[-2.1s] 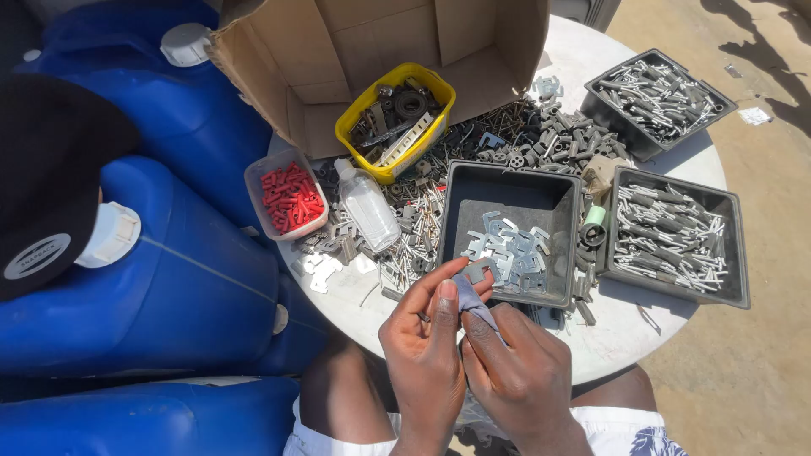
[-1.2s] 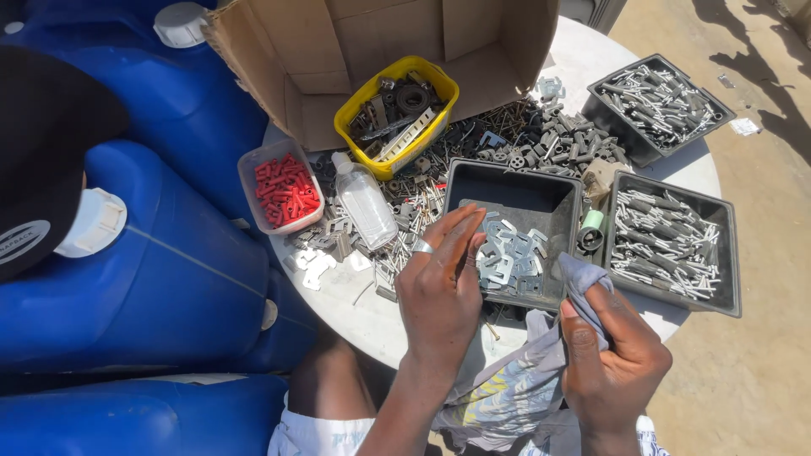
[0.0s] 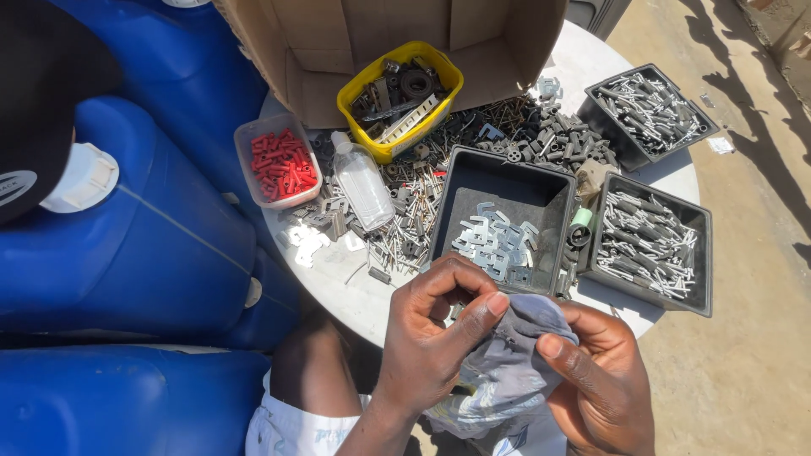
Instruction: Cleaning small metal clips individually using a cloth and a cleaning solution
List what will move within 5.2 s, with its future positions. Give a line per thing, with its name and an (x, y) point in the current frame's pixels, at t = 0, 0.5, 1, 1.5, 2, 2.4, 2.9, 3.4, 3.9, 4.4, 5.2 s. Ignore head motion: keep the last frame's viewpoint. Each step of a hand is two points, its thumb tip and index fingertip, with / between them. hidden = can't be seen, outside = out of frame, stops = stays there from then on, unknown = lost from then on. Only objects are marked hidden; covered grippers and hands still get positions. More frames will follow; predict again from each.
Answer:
grey-blue patterned cloth: (509, 355) (529, 356) (567, 323) (546, 375) (479, 386) (434, 373) (426, 365) (472, 325) (511, 350) (515, 361) (504, 354)
clear plastic bottle with white cap: (362, 184) (362, 184) (362, 184) (362, 184) (362, 184) (362, 184) (357, 179) (618, 311) (639, 345) (637, 372) (643, 375)
left hand: (503, 296)/(493, 312) (519, 310)/(506, 306) (399, 186)/(333, 164) (530, 394)/(558, 308) (444, 351)/(443, 349) (393, 341)/(422, 328) (376, 348)/(391, 329) (433, 299)/(447, 287) (475, 326)/(483, 305) (480, 337)/(486, 320) (475, 335)/(481, 316)
right hand: (545, 340)/(519, 315) (572, 336)/(549, 318) (555, 327)/(542, 310) (578, 389)/(545, 362) (488, 331)/(495, 320) (361, 198)/(414, 215) (354, 209)/(388, 185) (671, 363)/(640, 296) (692, 385)/(683, 334) (649, 392)/(689, 361) (638, 402)/(657, 345)

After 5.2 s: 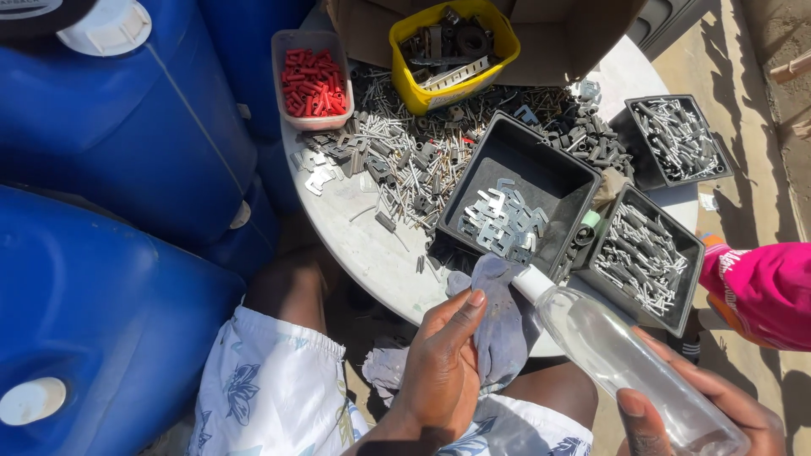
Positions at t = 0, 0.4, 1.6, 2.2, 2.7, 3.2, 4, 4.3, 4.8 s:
grey-blue patterned cloth: (497, 323) (498, 320) (488, 315) (491, 312) (491, 321) (488, 318) (441, 314) (426, 308) (433, 309)
clear plastic bottle with white cap: (627, 367) (607, 380) (603, 394) (600, 394) (614, 374) (615, 379) (470, 92) (385, 70) (390, 121)
left hand: (477, 297)/(479, 285) (473, 294)/(483, 280) (464, 286)/(489, 294) (461, 291)/(477, 279) (465, 293)/(489, 281) (454, 290)/(466, 277) (395, 265)/(422, 249) (376, 262)/(404, 240) (379, 265)/(403, 248)
right hand: (620, 388)/(647, 344) (603, 397)/(630, 379) (598, 427)/(617, 388) (602, 426)/(618, 391) (614, 387)/(669, 375) (615, 392)/(656, 372) (504, 140)/(506, 135) (389, 68)/(422, 92) (410, 95)/(429, 105)

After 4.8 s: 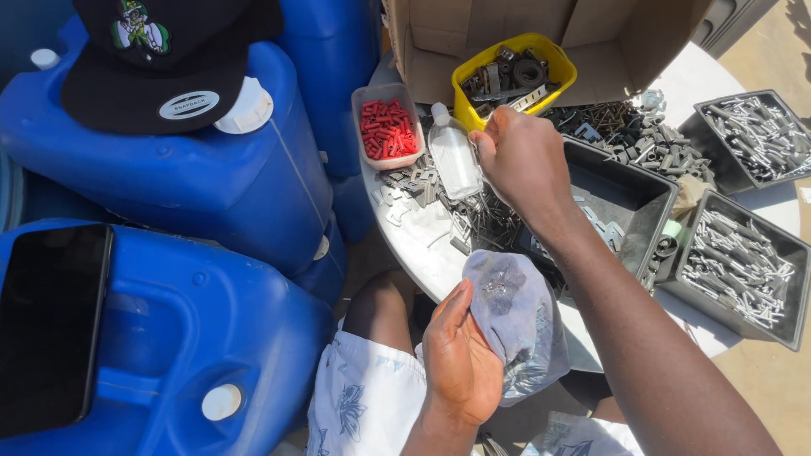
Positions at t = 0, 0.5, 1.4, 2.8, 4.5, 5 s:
grey-blue patterned cloth: (517, 323) (591, 393) (649, 433) (603, 394) hidden hidden
left hand: (464, 286)/(483, 269) (586, 358)/(615, 377) (660, 374)/(644, 394) (629, 321)/(622, 317) (398, 201)/(398, 204) (418, 228)/(407, 209)
right hand: (477, 133)/(494, 139) (667, 408)/(560, 361) outside/(645, 431) (617, 429)/(614, 388) unknown

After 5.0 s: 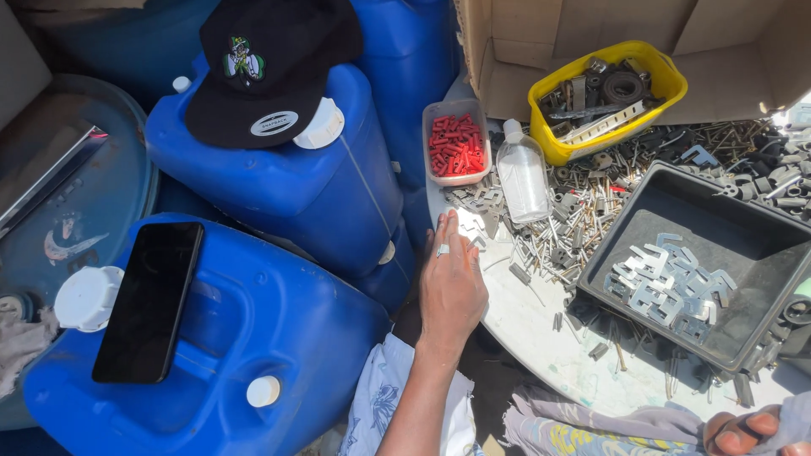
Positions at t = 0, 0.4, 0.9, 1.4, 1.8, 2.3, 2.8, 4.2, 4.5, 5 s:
grey-blue patterned cloth: hidden hidden (749, 368) (682, 339) (700, 337) (671, 330) (636, 329) (667, 319) (680, 336) (684, 335)
small flat metal clip: hidden (451, 242) (742, 266) (700, 286) (681, 293) (671, 282) (664, 274) (652, 289) (655, 298) (659, 295)
left hand: (471, 251)/(463, 230) (449, 252)/(445, 241) (715, 271)/(740, 248) (678, 293)/(700, 281) (660, 288)/(684, 278) (645, 282)/(683, 266) (632, 271)/(663, 264) (641, 291)/(661, 284) (638, 293)/(651, 282) (640, 292)/(654, 282)

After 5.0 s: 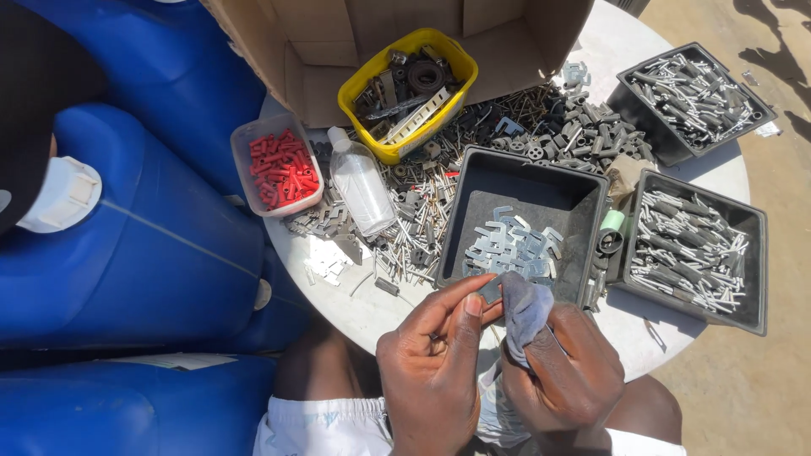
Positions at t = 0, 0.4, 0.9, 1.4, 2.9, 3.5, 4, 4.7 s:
grey-blue patterned cloth: (523, 319) (540, 339) (541, 351) (509, 337) (501, 337) (502, 342) (491, 346) (537, 342)
small flat metal clip: (490, 290) (479, 281) (502, 299) (479, 299) (479, 305) (472, 297) (472, 295) (500, 323)
left hand: (472, 295)/(485, 276) (457, 285)/(472, 271) (502, 297)/(511, 271) (466, 300)/(480, 269) (467, 298)/(488, 277) (455, 291)/(471, 271) (455, 291)/(473, 272) (495, 303)/(479, 280)
right hand: (524, 325)/(508, 315) (534, 345)/(539, 330) (529, 338)/(529, 337) (505, 332)/(502, 334) (487, 337)/(484, 333) (497, 339)/(499, 368) (478, 345)/(488, 383) (518, 337)/(523, 337)

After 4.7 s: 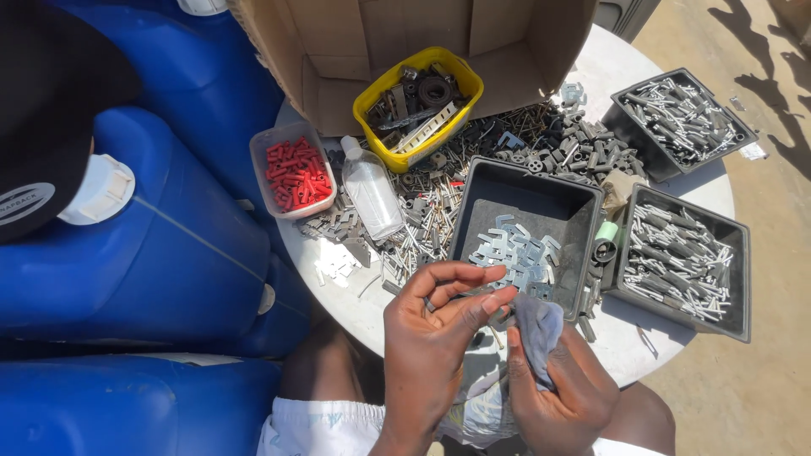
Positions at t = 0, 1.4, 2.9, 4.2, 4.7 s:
grey-blue patterned cloth: (535, 337) (521, 321) (673, 395) (588, 384) (598, 372)
small flat metal clip: hidden hidden hidden (339, 270) (359, 232)
left hand: (497, 298)/(483, 278) (511, 309)/(537, 278) (477, 289)/(477, 293) (351, 269)/(329, 264) (369, 237)/(372, 237)
right hand: (518, 332)/(522, 332) (536, 334)/(520, 319) (696, 369)/(666, 374) (651, 336)/(633, 360) (631, 341)/(621, 349)

